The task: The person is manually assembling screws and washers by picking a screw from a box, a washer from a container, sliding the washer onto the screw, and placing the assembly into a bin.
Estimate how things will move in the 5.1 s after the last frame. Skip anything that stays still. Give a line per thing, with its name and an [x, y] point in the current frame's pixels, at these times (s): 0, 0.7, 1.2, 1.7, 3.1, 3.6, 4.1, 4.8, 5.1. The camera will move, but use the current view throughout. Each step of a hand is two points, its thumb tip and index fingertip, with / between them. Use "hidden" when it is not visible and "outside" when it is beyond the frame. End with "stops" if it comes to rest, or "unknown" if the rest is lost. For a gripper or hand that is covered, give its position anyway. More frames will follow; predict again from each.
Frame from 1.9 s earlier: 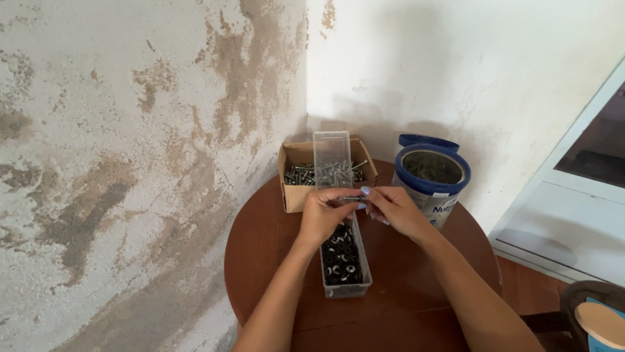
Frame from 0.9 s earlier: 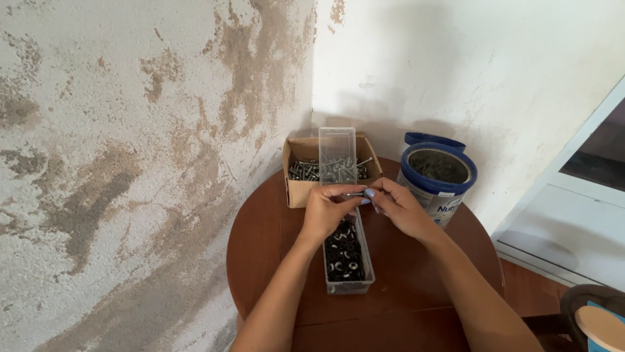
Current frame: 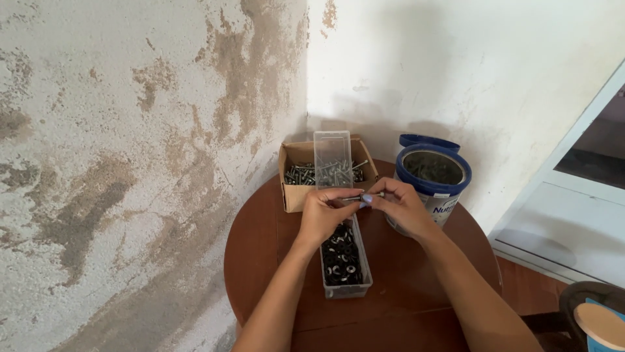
right hand: [364, 197]/[365, 196] [368, 193]/[368, 201] [366, 187]/[374, 203] [367, 185]/[374, 211] [365, 184]/[367, 207] [365, 193]/[367, 199] [367, 189]/[369, 205] [370, 186]/[369, 199] [369, 193]/[367, 190]

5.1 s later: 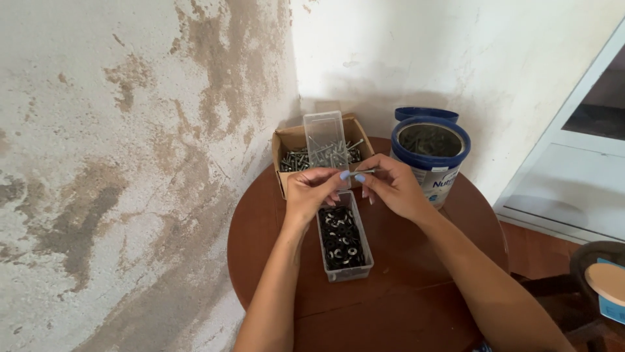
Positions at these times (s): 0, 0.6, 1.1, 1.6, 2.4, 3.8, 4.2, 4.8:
silver metal screw: [362, 172] [356, 173] [355, 174] [355, 170] [362, 171] [296, 162] hidden hidden
left hand: [348, 175]/[342, 172] [358, 181]/[352, 168] [358, 180]/[352, 167] [346, 171]/[339, 160] [342, 169]/[339, 167] [350, 224]/[349, 234] [351, 223]/[347, 234] [346, 204]/[340, 205]
right hand: [359, 175]/[358, 172] [365, 164]/[361, 175] [362, 167]/[365, 185] [364, 164]/[359, 168] [359, 169]/[358, 168] [295, 164]/[290, 162] [295, 148]/[300, 134] [420, 151]/[428, 145]

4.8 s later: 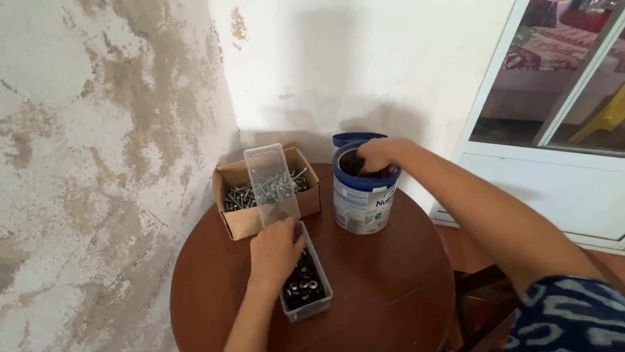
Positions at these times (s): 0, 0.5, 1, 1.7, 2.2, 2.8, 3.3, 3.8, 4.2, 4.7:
silver metal screw: hidden hidden hidden hidden [313, 208] [292, 207] [298, 200] [301, 202] stops
black and silver washer: hidden hidden hidden hidden hidden [307, 210] [315, 197] [315, 197] [320, 202] [318, 201]
left hand: [299, 237]/[293, 238] [310, 234]/[302, 229] [313, 238]/[306, 231] [313, 237]/[307, 227] [319, 220]/[309, 213] [296, 203]/[302, 229] [277, 198]/[296, 211] [281, 203]/[291, 220] stops
right hand: [361, 174]/[368, 168] [346, 188]/[344, 181] [346, 182]/[342, 179] [370, 164]/[366, 166] [327, 202]/[296, 187] [304, 218]/[301, 195] [311, 205]/[313, 192] [314, 205]/[313, 192] [317, 194]/[315, 208] [318, 207]/[316, 196]

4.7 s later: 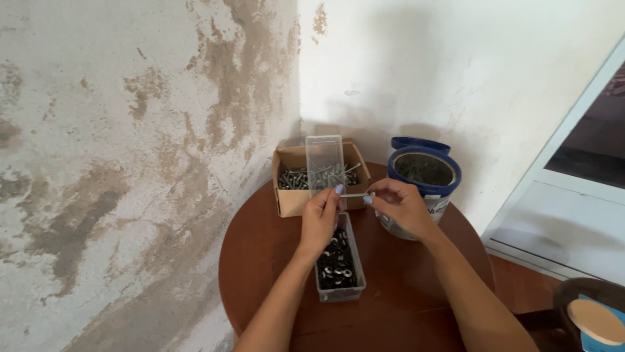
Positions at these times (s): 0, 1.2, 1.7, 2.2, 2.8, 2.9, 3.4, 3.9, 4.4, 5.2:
right hand: [368, 200]/[369, 189] [365, 204]/[366, 189] [369, 194]/[369, 206] [365, 200]/[368, 193] [366, 204]/[368, 187] [366, 203]/[369, 192] [378, 195]/[374, 186] [371, 199]/[370, 191] [367, 205]/[368, 184] [366, 203]/[367, 184]

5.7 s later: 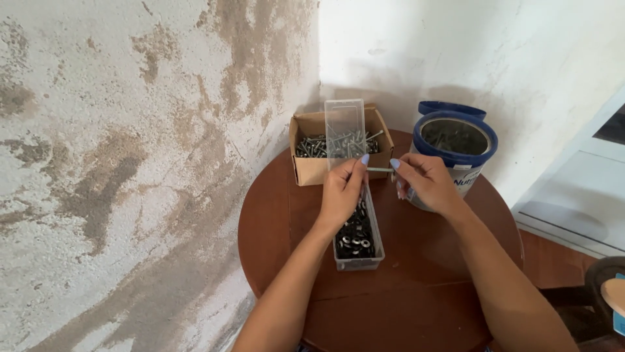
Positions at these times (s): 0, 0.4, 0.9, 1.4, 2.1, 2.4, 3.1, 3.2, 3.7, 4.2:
silver metal screw: [381, 170] [383, 168] [382, 169] [383, 168] [384, 170] [383, 165] [368, 176] stops
black and silver washer: [394, 171] [394, 168] [393, 169] [394, 167] [396, 170] [392, 167] [381, 176] stops
left hand: [362, 156]/[366, 184] [361, 156]/[366, 184] [365, 158]/[369, 185] [364, 157]/[368, 185] [367, 159]/[370, 187] [364, 156]/[368, 181] [383, 181]/[381, 165] [382, 183]/[381, 165] [381, 182]/[379, 165] [378, 183]/[383, 168]
right hand: [395, 164]/[391, 175] [391, 175]/[393, 161] [393, 164]/[390, 170] [395, 170]/[396, 161] [396, 160]/[394, 185] [401, 157]/[401, 180] [390, 167]/[389, 186] [391, 171]/[388, 184] [389, 173]/[386, 182] [384, 183]/[386, 176]

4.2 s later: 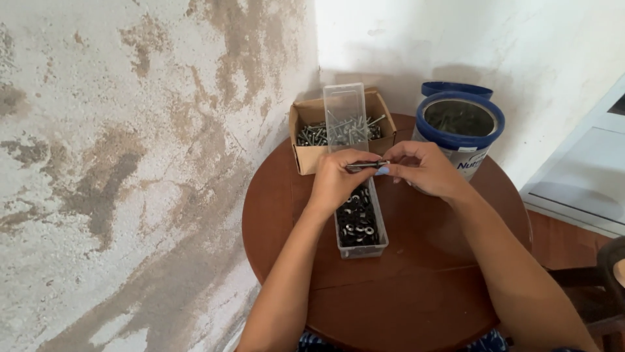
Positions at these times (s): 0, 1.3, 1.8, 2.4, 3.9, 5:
right hand: [383, 169]/[384, 162] [385, 153]/[384, 168] [387, 154]/[388, 156] [385, 163]/[386, 155] [389, 148]/[390, 174] [388, 151]/[387, 168]

